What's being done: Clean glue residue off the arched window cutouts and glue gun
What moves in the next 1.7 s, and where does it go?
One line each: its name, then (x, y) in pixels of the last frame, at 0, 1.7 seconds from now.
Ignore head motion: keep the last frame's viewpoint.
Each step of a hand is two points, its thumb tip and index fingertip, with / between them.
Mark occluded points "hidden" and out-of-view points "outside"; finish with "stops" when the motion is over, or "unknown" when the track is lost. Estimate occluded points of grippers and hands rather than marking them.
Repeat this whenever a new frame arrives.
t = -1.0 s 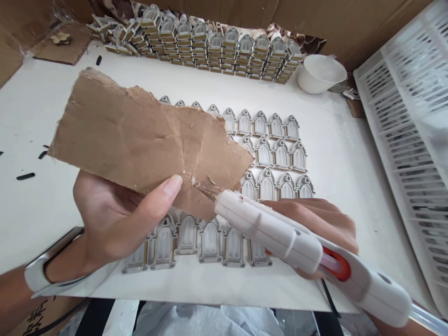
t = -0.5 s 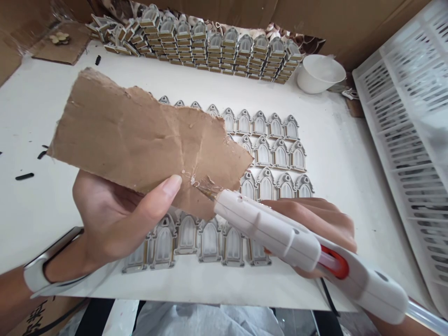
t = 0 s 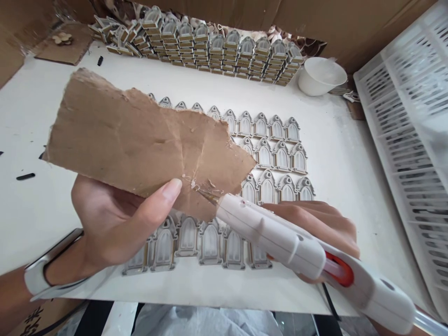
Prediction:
left hand: (176, 183)/(153, 155) (175, 191)/(166, 176)
right hand: (280, 221)/(259, 227) (272, 224)/(254, 219)

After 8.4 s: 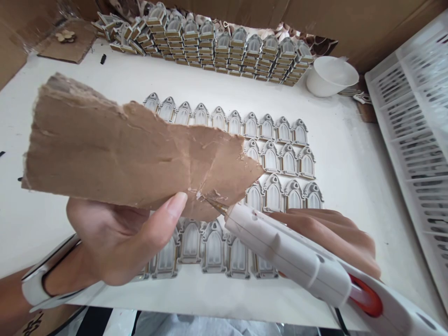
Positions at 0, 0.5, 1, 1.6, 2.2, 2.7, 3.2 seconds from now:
torn brown cardboard piece: hidden (146, 157) (155, 156) (180, 155) (190, 157) (186, 152) (179, 149)
white hot glue gun: (326, 276) (325, 275) (316, 252) (307, 229) (302, 196) (302, 192) (313, 210)

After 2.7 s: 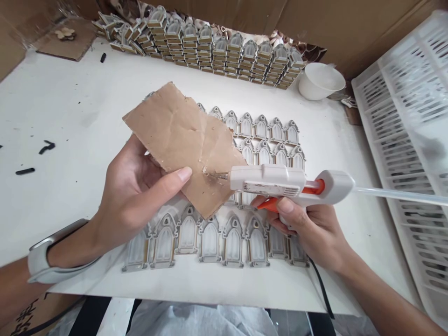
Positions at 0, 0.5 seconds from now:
white hot glue gun: (290, 184) (300, 201)
right hand: (270, 201)/(253, 205) (264, 218)/(260, 226)

